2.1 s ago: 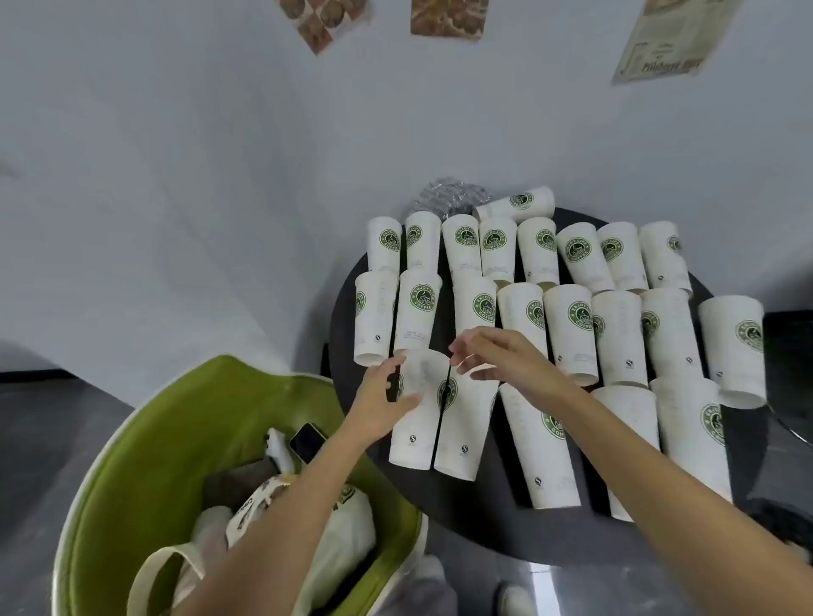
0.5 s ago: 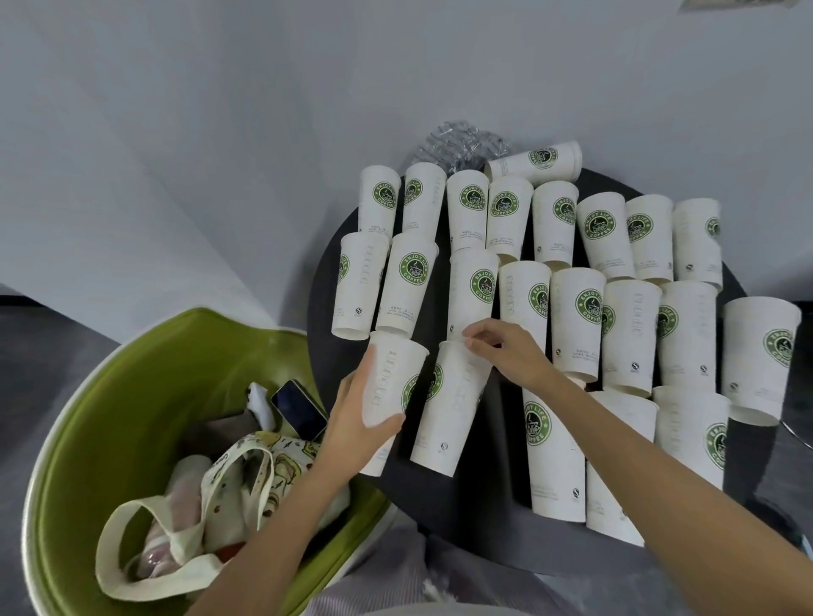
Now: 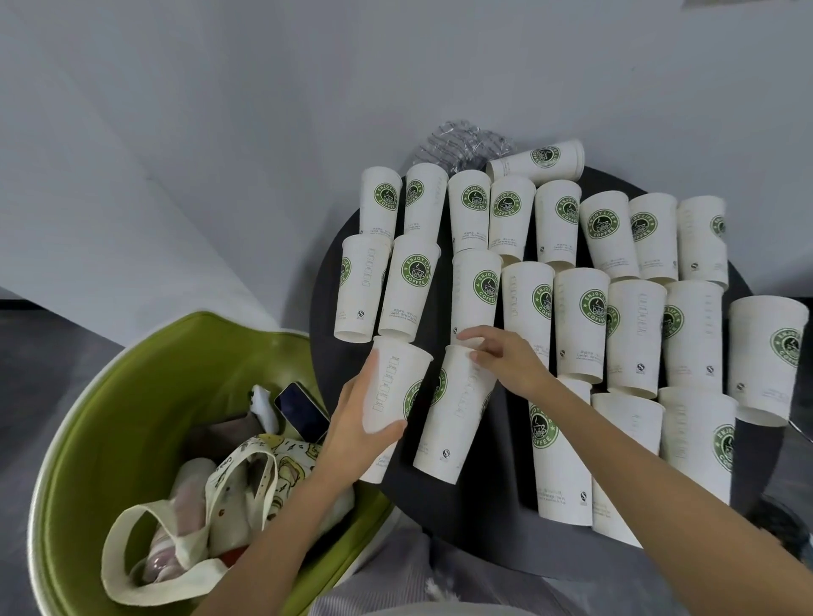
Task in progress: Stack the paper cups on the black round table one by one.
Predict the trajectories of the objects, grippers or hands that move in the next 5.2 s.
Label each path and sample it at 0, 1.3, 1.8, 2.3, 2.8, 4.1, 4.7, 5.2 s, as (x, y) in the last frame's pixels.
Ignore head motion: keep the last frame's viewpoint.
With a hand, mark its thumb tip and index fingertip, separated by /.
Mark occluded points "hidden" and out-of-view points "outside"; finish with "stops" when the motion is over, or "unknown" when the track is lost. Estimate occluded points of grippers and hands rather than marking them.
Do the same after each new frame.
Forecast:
white paper cup with green logo: (389, 406) (421, 390) (438, 399) (448, 402) (452, 408) (444, 417) (434, 423) (441, 427)
white paper cup with green logo: (455, 414) (531, 303) (522, 325) (491, 340) (491, 345) (480, 357) (472, 363) hidden
white paper cup with green logo: (561, 455) (561, 455) (561, 455) (561, 455) (561, 455) (547, 440) (571, 370) (550, 334)
left hand: (402, 420)/(372, 348) (421, 423)/(422, 338) (446, 429)/(445, 344) (460, 424)/(457, 342) (466, 430)/(457, 346) (455, 427)/(449, 355) (444, 437)/(438, 364) (450, 445)/(449, 368)
right hand: (473, 355)/(458, 342) (600, 259)/(580, 238) (567, 292)/(548, 277) (502, 336)/(485, 327) (503, 346)/(487, 330) (558, 369)/(538, 371) (613, 309)/(598, 305) (600, 293)/(579, 281)

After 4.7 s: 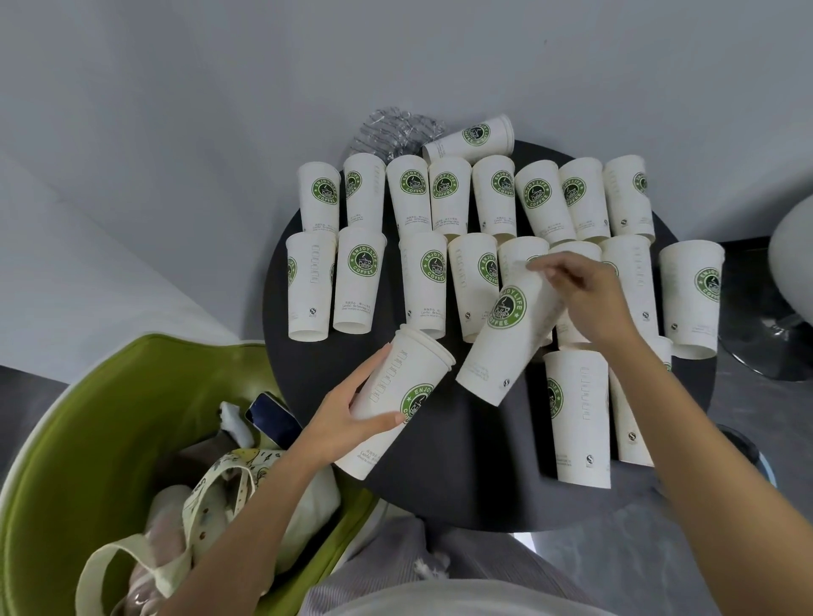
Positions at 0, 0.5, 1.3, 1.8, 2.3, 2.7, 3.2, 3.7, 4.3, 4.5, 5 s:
white paper cup with green logo: (394, 405) (400, 408) (419, 400) (429, 403) (438, 402) (447, 394) (456, 392) (448, 387) (446, 384) (452, 382) (462, 386)
white paper cup with green logo: (511, 333) (486, 301) (458, 327) (470, 334) (488, 334) (495, 323) (500, 321) (493, 315) hidden hidden hidden
white paper cup with green logo: (579, 418) (579, 418) (579, 418) (579, 418) (579, 418) (591, 417) (590, 417) (601, 343) (619, 250) (597, 258) (567, 293)
left hand: (405, 417)/(392, 348) (411, 424)/(401, 350) (437, 411)/(423, 337) (445, 427)/(432, 344) (452, 422)/(440, 343) (462, 412)/(446, 336) (472, 410)/(452, 337) (463, 403)/(442, 332) (459, 403)/(446, 328) (465, 403)/(452, 327) (477, 405)/(461, 327)
right hand: (546, 270)/(530, 267) (531, 256)/(510, 248) (461, 313)/(443, 309) (473, 322)/(456, 314) (557, 334)/(548, 337) (550, 351)/(549, 361) (547, 355)/(553, 368) (590, 300)/(588, 306) (637, 212)/(625, 203) (599, 230)/(587, 223) (534, 284)/(524, 283)

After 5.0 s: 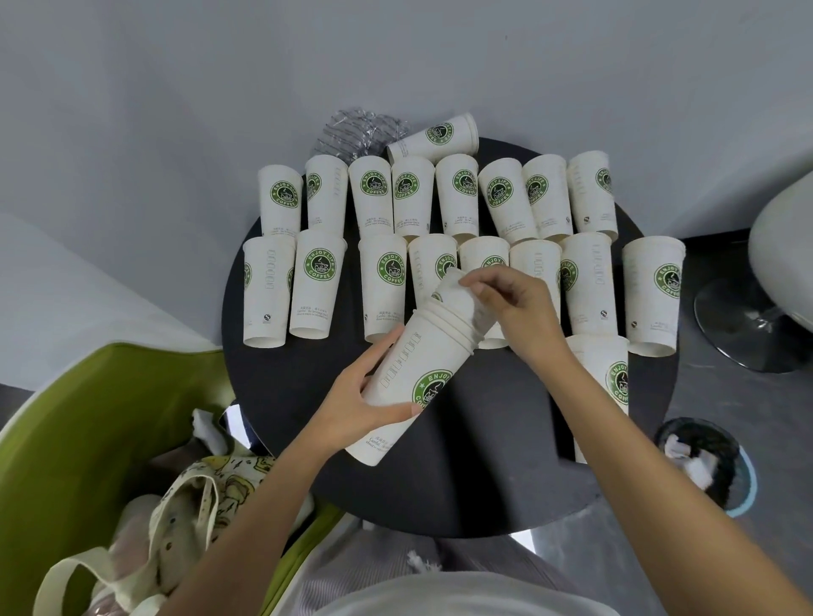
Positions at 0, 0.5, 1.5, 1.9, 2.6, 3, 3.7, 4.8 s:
white paper cup with green logo: (406, 391) (414, 400) (459, 401) (454, 398) (408, 396) (394, 395) (390, 395) (301, 382)
white paper cup with green logo: (461, 300) (461, 324) (522, 317) (514, 312) hidden hidden hidden hidden
white paper cup with green logo: (601, 391) (601, 391) (606, 409) (606, 416) (552, 262) (504, 271) (424, 303) (311, 280)
left hand: (421, 410)/(407, 331) (431, 420)/(418, 339) (473, 417)/(451, 342) (468, 412)/(442, 338) (422, 413)/(407, 337) (410, 414)/(394, 337) (409, 407)/(387, 332) (320, 391)/(277, 335)
right hand: (474, 286)/(462, 285) (457, 321)/(443, 315) (572, 350)/(570, 355) (578, 354)/(573, 363) (616, 217)/(606, 210) (557, 225)/(544, 219) (427, 290)/(414, 293) (323, 249)/(310, 252)

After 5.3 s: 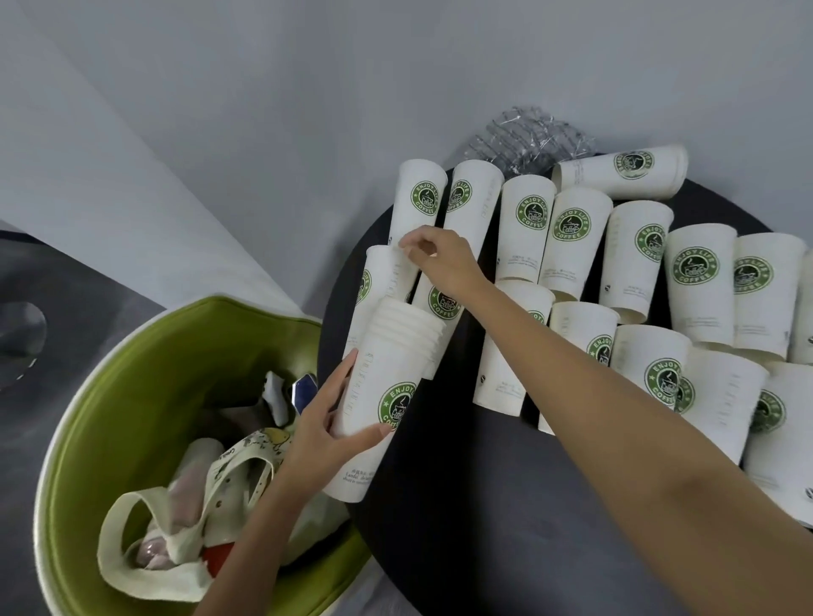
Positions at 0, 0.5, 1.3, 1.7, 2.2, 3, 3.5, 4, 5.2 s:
white paper cup with green logo: (376, 414) (357, 405) (361, 444) (358, 458) (366, 460) (377, 472) (368, 480) (364, 454) (359, 468)
white paper cup with green logo: (380, 286) (379, 284) (369, 288) (412, 251) (431, 291) (411, 324) (409, 333) (404, 323) hidden
left hand: (394, 433)/(360, 353) (378, 419)/(345, 344) (380, 461)/(346, 377) (380, 479)/(345, 387) (389, 481)/(353, 383) (412, 481)/(371, 371) (408, 473)/(365, 369) (400, 447)/(359, 353) (392, 461)/(348, 365)
right hand: (408, 247)/(399, 246) (394, 257)/(374, 266) (403, 236)/(385, 241) (472, 207)/(451, 201) (465, 257)/(444, 262) (421, 323)/(394, 330) (430, 310)/(407, 311) (465, 257)/(447, 254) (462, 274)/(448, 279)

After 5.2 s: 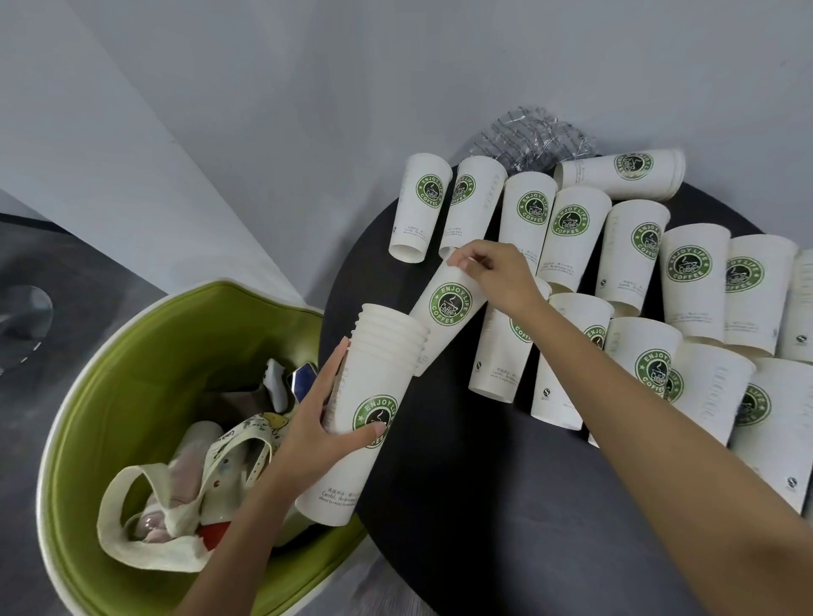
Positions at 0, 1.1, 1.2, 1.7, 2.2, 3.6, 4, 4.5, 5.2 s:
white paper cup with green logo: (356, 436) (383, 471) (385, 469) (393, 472) (390, 469) (395, 449) (392, 464) (400, 475) (413, 473)
white paper cup with green logo: (443, 309) (522, 420) (516, 429) (492, 410) (479, 366) (485, 327) hidden hidden hidden
white paper cup with green logo: (506, 343) (506, 343) (506, 343) (506, 343) (506, 343) (519, 333) (561, 289) (532, 323) (507, 352)
left hand: (388, 431)/(349, 340) (418, 472)/(389, 366) (417, 466)/(392, 365) (429, 459)/(400, 357) (424, 453)/(401, 358) (433, 437)/(406, 342) (429, 457)/(408, 360) (438, 470)/(422, 369) (455, 467)/(440, 364)
right hand: (462, 261)/(448, 265) (483, 291)/(465, 295) (471, 304)/(454, 309) (451, 340)/(434, 341) (487, 309)/(470, 304) (532, 271)/(513, 275) (599, 229)/(579, 222) (564, 262)/(546, 258) (502, 345)/(482, 341)

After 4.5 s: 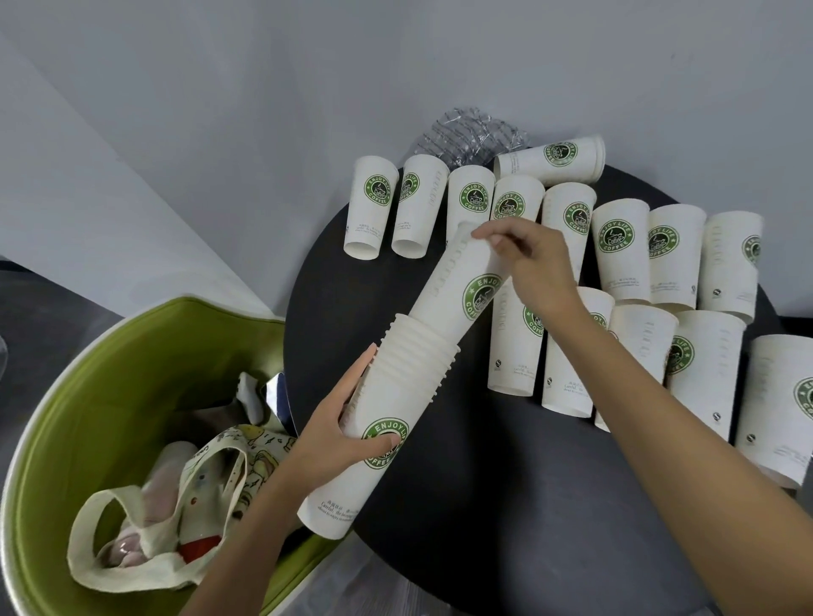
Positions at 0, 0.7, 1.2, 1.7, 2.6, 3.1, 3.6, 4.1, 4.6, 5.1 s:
white paper cup with green logo: (362, 450) (373, 445) (385, 436) (390, 429) (391, 425) (381, 431) (373, 448) (382, 459) (409, 466) (437, 459)
white paper cup with green logo: (459, 287) (437, 314) (446, 311) (463, 312) (458, 308) hidden hidden hidden hidden hidden
white paper cup with green logo: (516, 338) (516, 338) (516, 338) (516, 338) (521, 322) (514, 324) (540, 269) (512, 321) (519, 345) (548, 340)
left hand: (398, 441)/(376, 349) (413, 436)/(392, 342) (432, 427)/(402, 331) (429, 415)/(408, 327) (427, 409)/(405, 327) (418, 415)/(395, 331) (415, 437)/(397, 346) (425, 453)/(412, 355) (453, 457)/(440, 359) (479, 446)/(463, 350)
right hand: (492, 237)/(473, 233) (444, 316)/(425, 314) (448, 314)/(430, 316) (507, 270)/(497, 269) (508, 276)/(500, 280) (523, 274)/(512, 274) (594, 222)/(579, 213) (514, 283)/(507, 280) (496, 324)/(477, 331) (557, 305)/(538, 302)

